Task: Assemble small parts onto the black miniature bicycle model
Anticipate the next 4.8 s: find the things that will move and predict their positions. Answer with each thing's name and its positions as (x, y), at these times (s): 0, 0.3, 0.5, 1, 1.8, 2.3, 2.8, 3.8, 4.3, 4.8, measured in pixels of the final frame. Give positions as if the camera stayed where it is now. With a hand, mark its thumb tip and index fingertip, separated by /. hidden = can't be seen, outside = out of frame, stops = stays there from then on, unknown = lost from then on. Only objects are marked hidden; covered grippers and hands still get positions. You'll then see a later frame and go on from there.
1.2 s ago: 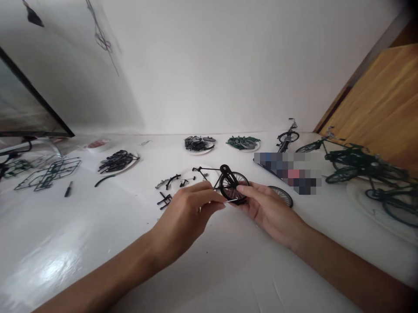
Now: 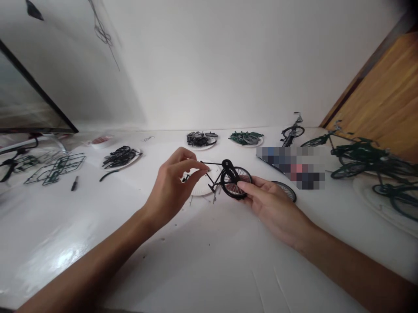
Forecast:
black miniature bicycle model: (227, 177) (232, 172) (232, 173) (227, 180) (227, 181) (225, 183) (225, 182) (226, 189) (224, 194) (223, 198)
left hand: (206, 171)/(210, 172) (210, 178)/(213, 180) (220, 196)/(228, 197) (224, 195)/(230, 197) (215, 197)/(221, 199) (215, 202)/(220, 206) (216, 202)/(222, 205) (223, 211)/(220, 211) (224, 215)/(225, 219) (224, 223)/(229, 227)
right hand: (237, 180)/(236, 177) (243, 175)/(241, 176) (243, 175)/(241, 175) (237, 180)/(233, 180) (237, 181)/(234, 182) (236, 183)/(232, 182) (235, 183)/(231, 183) (232, 188)/(229, 189) (230, 192)/(227, 193) (229, 196)/(225, 197)

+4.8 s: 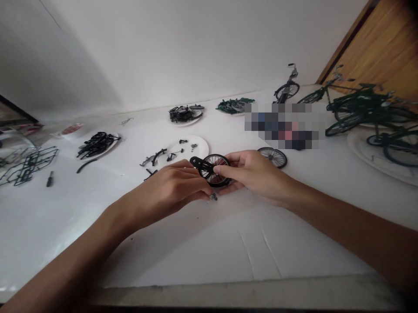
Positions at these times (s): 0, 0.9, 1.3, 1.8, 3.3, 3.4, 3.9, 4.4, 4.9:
left hand: (208, 196)/(215, 198) (205, 195)/(210, 200) (201, 198)/(210, 198) (201, 195)/(210, 199) (210, 190)/(217, 189) (210, 189)/(218, 188) (210, 189)/(218, 183) (212, 189)/(215, 176) (209, 182)/(213, 170)

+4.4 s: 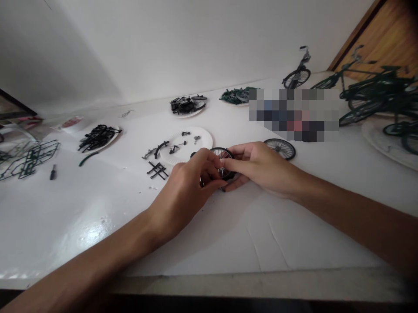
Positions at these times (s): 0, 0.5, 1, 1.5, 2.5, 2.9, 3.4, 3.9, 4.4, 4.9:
black miniature bicycle model: (214, 163) (213, 165) (212, 160) (216, 155) (215, 153) (210, 164) (208, 168) (208, 166) stops
left hand: (219, 181)/(221, 168) (215, 174)/(220, 162) (221, 171)/(226, 171) (224, 172)/(236, 162) (220, 172)/(229, 171) (202, 149)/(207, 143) (209, 156)/(205, 162) (204, 153)/(200, 156) (206, 164)/(214, 154) (206, 159)/(208, 147)
right hand: (214, 162)/(213, 165) (216, 161)/(214, 165) (218, 152)/(214, 158) (222, 148)/(216, 156) (220, 149)/(216, 154) (217, 158)/(213, 155) (214, 167)/(205, 158) stops

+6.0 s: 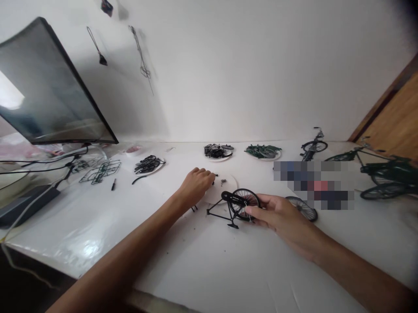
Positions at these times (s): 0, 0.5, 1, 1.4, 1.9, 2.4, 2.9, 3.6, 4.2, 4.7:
black miniature bicycle model: (235, 206) (241, 197) (239, 203) (238, 203) (241, 196) (241, 198) (241, 199) (240, 200) (239, 201) (235, 204)
left hand: (210, 181)/(213, 184) (222, 181)/(221, 185) (245, 231)/(242, 232) (246, 237)/(253, 233) (262, 231)/(259, 240) (264, 228)/(261, 238) (263, 227)/(258, 237) (262, 229)/(258, 238) (256, 229)/(252, 238) (248, 225)/(243, 237)
right hand: (242, 206)/(237, 199) (249, 197)/(246, 194) (247, 205)/(245, 204) (247, 205)/(248, 206) (250, 201)/(252, 198) (249, 202)/(252, 201) (249, 203)/(252, 201) (248, 204)/(251, 201) (246, 207)/(251, 202) (243, 209)/(245, 206)

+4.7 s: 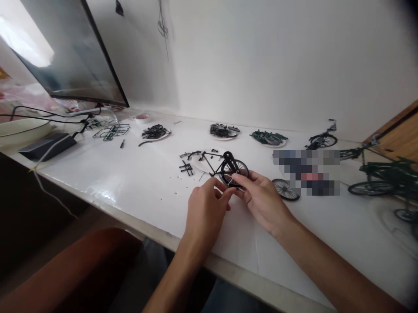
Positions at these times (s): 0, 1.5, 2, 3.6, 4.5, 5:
black miniature bicycle model: (227, 170) (222, 177) (221, 177) (210, 208) (210, 203) (208, 193)
left hand: (234, 188)/(228, 196) (229, 174)/(231, 182) (222, 167)/(222, 167) (202, 149)/(207, 150) (199, 163)/(209, 160) (212, 175)/(218, 171)
right hand: (232, 173)/(236, 173) (231, 176)/(225, 173) (227, 177)/(224, 168) (223, 207)/(216, 201) (222, 207)/(215, 201) (221, 193)/(213, 187)

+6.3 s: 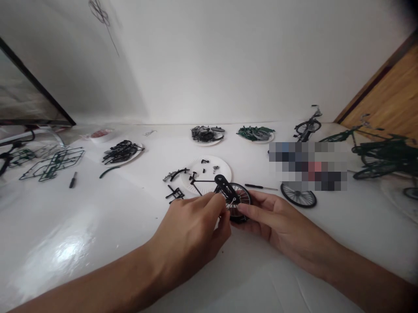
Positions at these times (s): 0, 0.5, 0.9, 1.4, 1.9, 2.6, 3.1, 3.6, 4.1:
black miniature bicycle model: (227, 197) (227, 198) (228, 197) (229, 197) (229, 197) (240, 195) (232, 187) (235, 195) (230, 195)
left hand: (221, 211)/(219, 221) (236, 220)/(226, 208) (232, 232)/(226, 216) (221, 205)/(220, 213) (230, 202)/(224, 208) (243, 209)/(234, 217) (253, 228)/(243, 231) (223, 197)/(233, 195) (229, 217)/(230, 198)
right hand: (239, 203)/(228, 197) (238, 202)/(227, 198) (239, 200)/(228, 197) (238, 200)/(227, 195) (238, 200)/(228, 196) (248, 190)/(241, 192) (247, 193)/(246, 196) (246, 191)/(237, 193) (242, 195)/(234, 195)

